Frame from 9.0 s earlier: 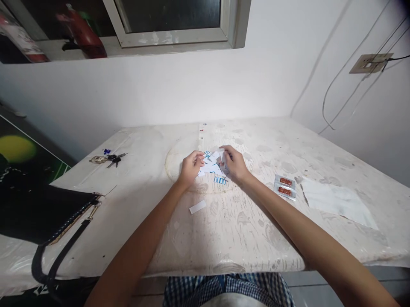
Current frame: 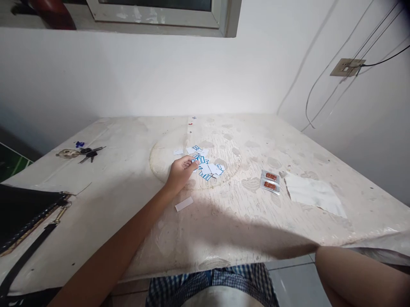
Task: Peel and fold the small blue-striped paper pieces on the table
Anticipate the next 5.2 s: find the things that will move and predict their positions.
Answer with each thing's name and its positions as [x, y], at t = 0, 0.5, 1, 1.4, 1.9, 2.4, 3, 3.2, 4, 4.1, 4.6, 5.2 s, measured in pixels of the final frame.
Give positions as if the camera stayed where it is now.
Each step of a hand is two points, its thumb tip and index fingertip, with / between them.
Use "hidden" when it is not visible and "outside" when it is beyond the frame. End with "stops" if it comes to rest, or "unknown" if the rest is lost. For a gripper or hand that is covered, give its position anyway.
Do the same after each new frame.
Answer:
small stack of blue-striped paper strips: [198, 159] [198, 160] [193, 155] [191, 158] [194, 158] [194, 158] [198, 160] [202, 166] [203, 168] [204, 168] [203, 167] [197, 156]
blue-striped paper strip: hidden hidden hidden hidden [214, 155] [214, 157] [210, 159] [204, 165] hidden hidden hidden hidden
left hand: [201, 161]/[199, 164] [200, 161]/[199, 164] [196, 158]/[194, 159] [194, 157]/[192, 159] [195, 159]/[194, 162] [194, 160]/[194, 163] [200, 163]/[199, 161] [204, 169]/[203, 163] [206, 175]/[208, 168] [206, 175]/[208, 168] [205, 172]/[207, 171] [198, 158]/[198, 162]

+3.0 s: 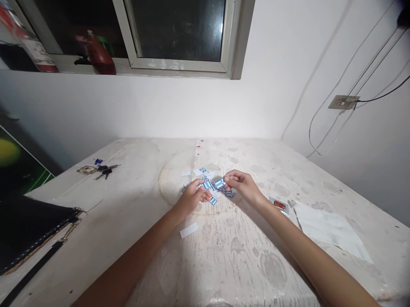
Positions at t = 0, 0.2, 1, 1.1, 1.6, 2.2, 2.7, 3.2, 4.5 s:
small stack of blue-striped paper strips: [207, 183] [210, 190] [212, 192] [212, 193] [211, 191] [206, 180] [208, 182] [215, 193] [214, 192]
blue-striped paper strip: [219, 183] [212, 189] hidden hidden hidden hidden hidden hidden hidden
blue-striped paper strip: hidden hidden hidden hidden hidden [226, 188] [225, 188] [219, 186] [216, 190]
left hand: [209, 187]/[208, 185] [212, 194]/[211, 186] [215, 199]/[216, 192] [214, 199]/[216, 192] [214, 196]/[215, 195] [208, 182]/[207, 186] [210, 185]/[210, 189] [215, 197]/[214, 196] [214, 199]/[218, 198]
right hand: [224, 179]/[225, 181] [216, 186]/[220, 190] [215, 189]/[213, 189] [216, 189]/[214, 189] [217, 189]/[214, 190] [228, 189]/[227, 191] [232, 190]/[229, 191] [226, 183]/[223, 187] [217, 194]/[214, 186]

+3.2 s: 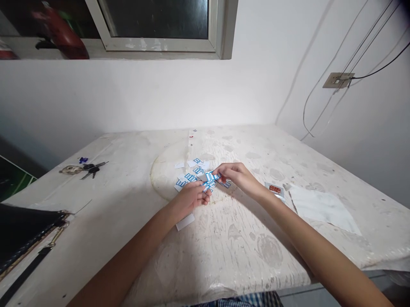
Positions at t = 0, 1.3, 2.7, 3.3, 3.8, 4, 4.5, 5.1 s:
small stack of blue-striped paper strips: [209, 183] [208, 183] [200, 176] [210, 188] [211, 185] [208, 184] [207, 182] [209, 187]
blue-striped paper strip: hidden hidden [223, 176] [210, 186] hidden hidden hidden hidden
blue-striped paper strip: hidden hidden hidden hidden hidden [220, 176] [219, 176] [210, 185]
left hand: [209, 187]/[208, 186] [208, 189]/[212, 188] [200, 181]/[199, 183] [208, 199]/[214, 191] [210, 194]/[209, 194] [207, 192]/[203, 191] [206, 190]/[200, 187] [207, 198]/[211, 193]
right hand: [220, 173]/[216, 177] [211, 185]/[208, 176] [229, 178]/[222, 175] [215, 180]/[207, 178] [220, 172]/[212, 167] [226, 174]/[221, 170] [226, 179]/[225, 181] [217, 182]/[205, 186]

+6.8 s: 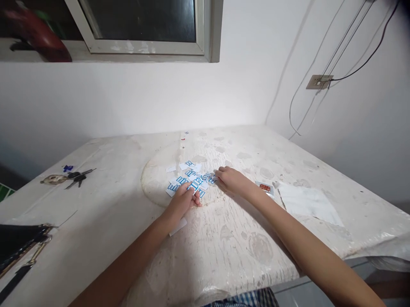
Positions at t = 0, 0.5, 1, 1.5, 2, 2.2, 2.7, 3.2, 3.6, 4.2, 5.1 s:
small stack of blue-striped paper strips: [197, 183] [195, 185] [197, 192] [195, 195] [195, 189] [199, 192] [201, 194] [201, 192] [202, 194] stops
blue-striped paper strip: [212, 177] [209, 177] [201, 189] [196, 189] [197, 185] [203, 181] [202, 191] hidden hidden hidden hidden
left hand: [199, 187]/[196, 189] [199, 187]/[196, 189] [197, 181]/[201, 191] [198, 187]/[197, 190] [197, 191]/[197, 191] [198, 190]/[201, 191] [203, 189]/[205, 193] [197, 193]/[201, 197] [196, 195]/[204, 193] [196, 193]/[203, 193] [197, 194]/[202, 196]
right hand: [218, 179]/[218, 182] [209, 181]/[216, 181] [209, 187]/[205, 189] [207, 192]/[199, 198] [209, 183]/[197, 185] [211, 180]/[198, 176] [207, 186]/[195, 187] [210, 193]/[204, 194] [209, 196]/[204, 196] [212, 197]/[209, 201] [209, 197]/[205, 200]

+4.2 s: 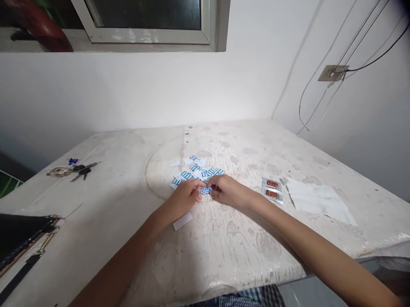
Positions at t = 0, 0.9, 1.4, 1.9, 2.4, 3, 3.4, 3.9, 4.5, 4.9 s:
white paper strip with blue-striped face: [183, 221] [183, 221] [183, 221] [183, 221] [192, 200] [203, 177] [209, 174] [207, 177] hidden hidden
small stack of blue-striped paper strips: [206, 190] [207, 190] [207, 191] [194, 173] [175, 161] [202, 186] [206, 181] [206, 181] [203, 195] [207, 195]
left hand: [201, 188]/[208, 188] [203, 188]/[208, 191] [205, 195]/[204, 200] [188, 175]/[187, 181] [174, 164]/[175, 171] [202, 180]/[198, 189] [209, 178]/[205, 186] [209, 181]/[209, 187] [200, 198]/[197, 202] [201, 200]/[200, 200]
right hand: [218, 192]/[215, 196] [214, 192]/[210, 195] [215, 194]/[215, 198] [211, 182]/[206, 174] [188, 221]/[175, 224] [208, 174]/[206, 172] [208, 175]/[206, 168] [206, 181]/[202, 170] [210, 200]/[204, 197] [211, 199]/[207, 201]

